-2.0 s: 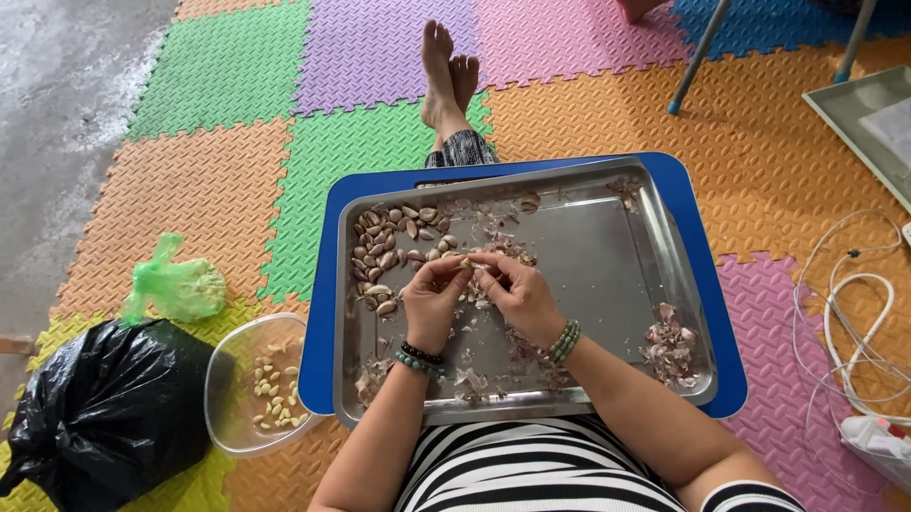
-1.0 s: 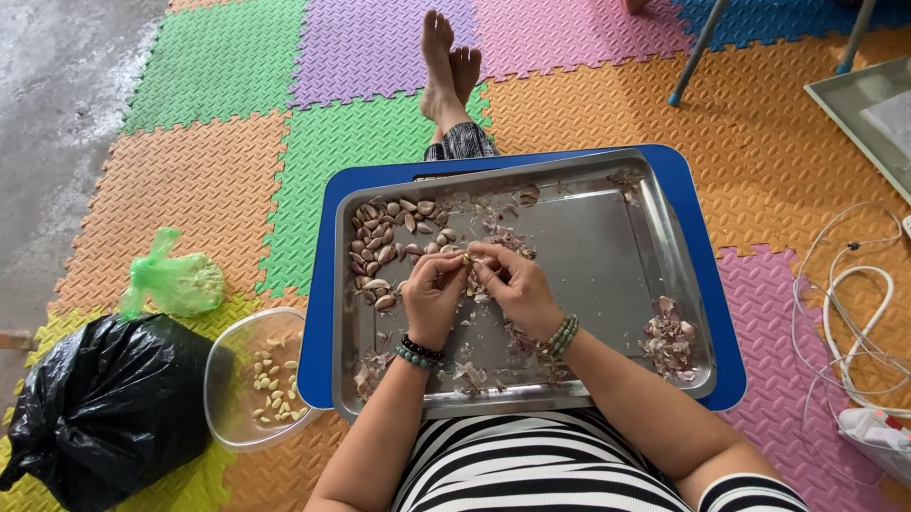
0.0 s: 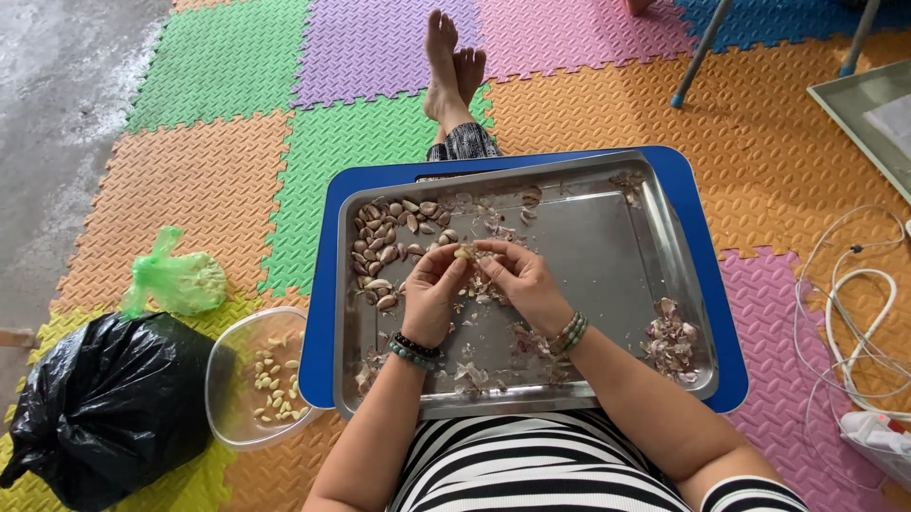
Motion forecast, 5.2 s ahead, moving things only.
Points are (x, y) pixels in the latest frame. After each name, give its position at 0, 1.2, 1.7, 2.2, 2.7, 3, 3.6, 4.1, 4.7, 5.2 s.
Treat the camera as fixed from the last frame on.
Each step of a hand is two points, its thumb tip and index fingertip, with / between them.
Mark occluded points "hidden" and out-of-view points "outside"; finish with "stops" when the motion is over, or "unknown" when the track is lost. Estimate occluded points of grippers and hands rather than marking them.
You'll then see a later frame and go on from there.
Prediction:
left hand: (464, 258)/(459, 245) (472, 263)/(463, 254) (464, 261)/(459, 248) (460, 260)/(456, 253) (463, 260)/(457, 253) (465, 262)/(461, 254) (471, 264)/(452, 244) (474, 266)/(449, 245) stops
right hand: (482, 256)/(475, 243) (478, 263)/(470, 253) (496, 244)/(487, 238) (482, 262)/(471, 247) (484, 261)/(470, 250) (483, 257)/(471, 250) (479, 266)/(468, 248) (480, 266)/(469, 245) (478, 264)/(470, 248) (500, 247)/(487, 235)

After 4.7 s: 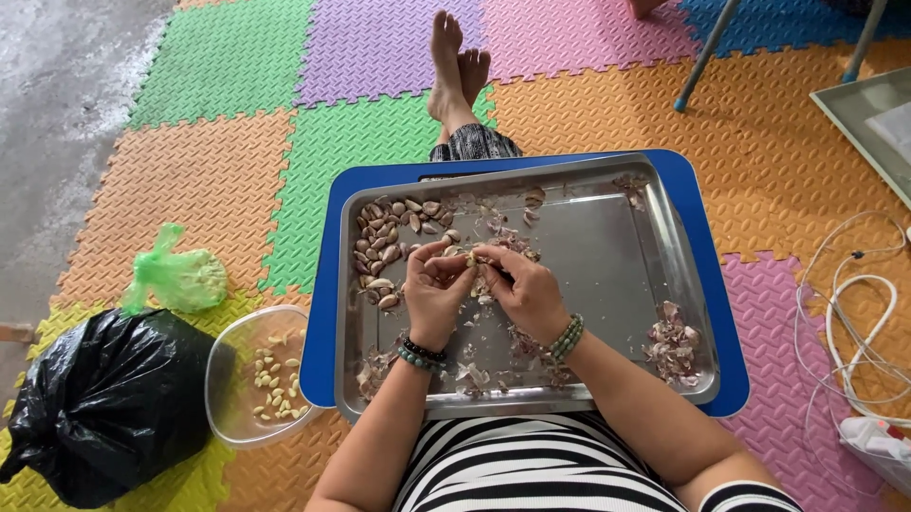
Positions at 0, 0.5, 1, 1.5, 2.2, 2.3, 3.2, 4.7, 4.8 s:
garlic clove: hidden hidden hidden hidden (431, 246) (453, 239) (489, 260) hidden hidden
left hand: (476, 271)/(443, 244) (480, 272)/(449, 244) (293, 275)/(287, 271) (331, 264)/(327, 248) (428, 253)/(427, 250) (448, 244)/(450, 241) (500, 277)/(492, 257) (502, 275)/(500, 266) (453, 262)/(459, 251)
right hand: (481, 266)/(473, 250) (503, 249)/(490, 237) (504, 252)/(489, 243) (489, 281)/(488, 271) (496, 268)/(491, 255) (497, 257)/(495, 243) (501, 250)/(495, 240) (519, 253)/(518, 225) (514, 263)/(513, 226)

